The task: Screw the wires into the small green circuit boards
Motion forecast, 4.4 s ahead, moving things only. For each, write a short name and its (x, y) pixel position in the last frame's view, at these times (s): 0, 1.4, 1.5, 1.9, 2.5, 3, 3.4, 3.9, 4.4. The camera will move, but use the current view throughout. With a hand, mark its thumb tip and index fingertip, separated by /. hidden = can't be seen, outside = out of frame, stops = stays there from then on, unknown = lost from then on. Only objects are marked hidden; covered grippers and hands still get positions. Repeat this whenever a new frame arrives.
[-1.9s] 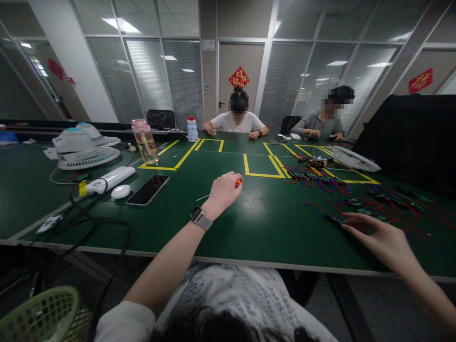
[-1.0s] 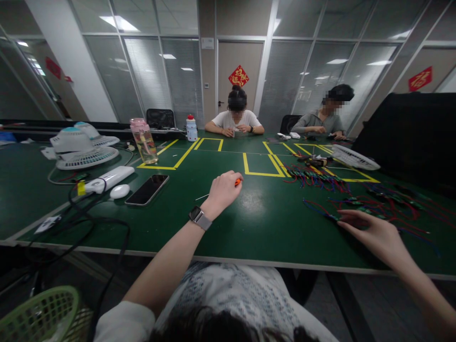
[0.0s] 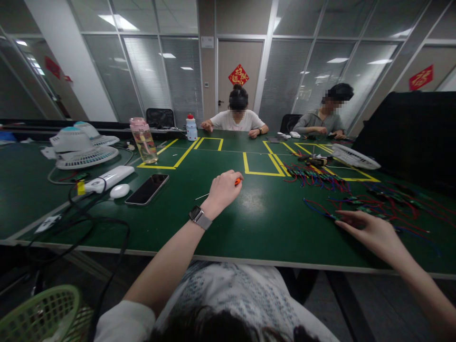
green circuit board with red and blue wires: (333, 218) (333, 219) (333, 219) (332, 219) (333, 219) (333, 220) (333, 220) (370, 242) (399, 241)
right hand: (337, 222)/(337, 216) (336, 222)/(336, 222) (336, 222)/(336, 222) (336, 221)/(336, 222) (336, 220)/(335, 222) (336, 221)/(338, 223) (338, 222)/(338, 224) (383, 253)/(375, 248) (415, 248)/(404, 245)

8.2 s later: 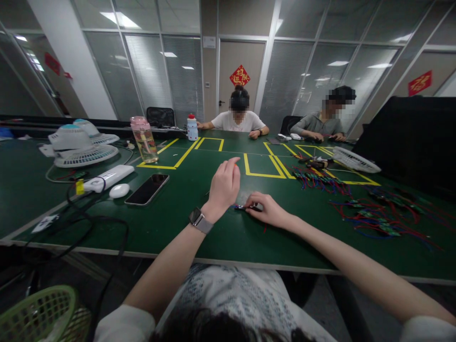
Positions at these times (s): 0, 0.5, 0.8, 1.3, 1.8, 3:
orange-handled screwdriver: (233, 186) (231, 187) (238, 188) (242, 189) (244, 189) (247, 193)
green circuit board with red and blue wires: (244, 207) (245, 220) stops
left hand: (237, 167)/(242, 160) (231, 159)/(232, 168) (239, 163)/(239, 169) (244, 164)/(242, 172) (246, 166)/(245, 173) (253, 172)/(252, 179)
right hand: (249, 210)/(247, 210) (250, 224)/(248, 224) (251, 223)/(250, 225) (252, 223)/(250, 227) (251, 223)/(249, 222) (249, 224)/(250, 221)

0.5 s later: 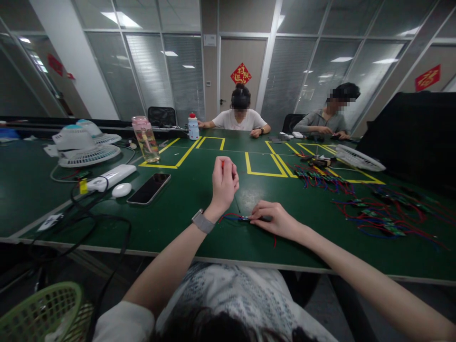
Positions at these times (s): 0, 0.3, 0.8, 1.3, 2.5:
orange-handled screwdriver: (231, 186) (238, 187) (242, 188) (244, 188) (247, 192)
left hand: (231, 158)/(232, 167) (239, 161)/(239, 168) (244, 163)/(243, 171) (246, 165)/(245, 172) (253, 171)/(252, 178)

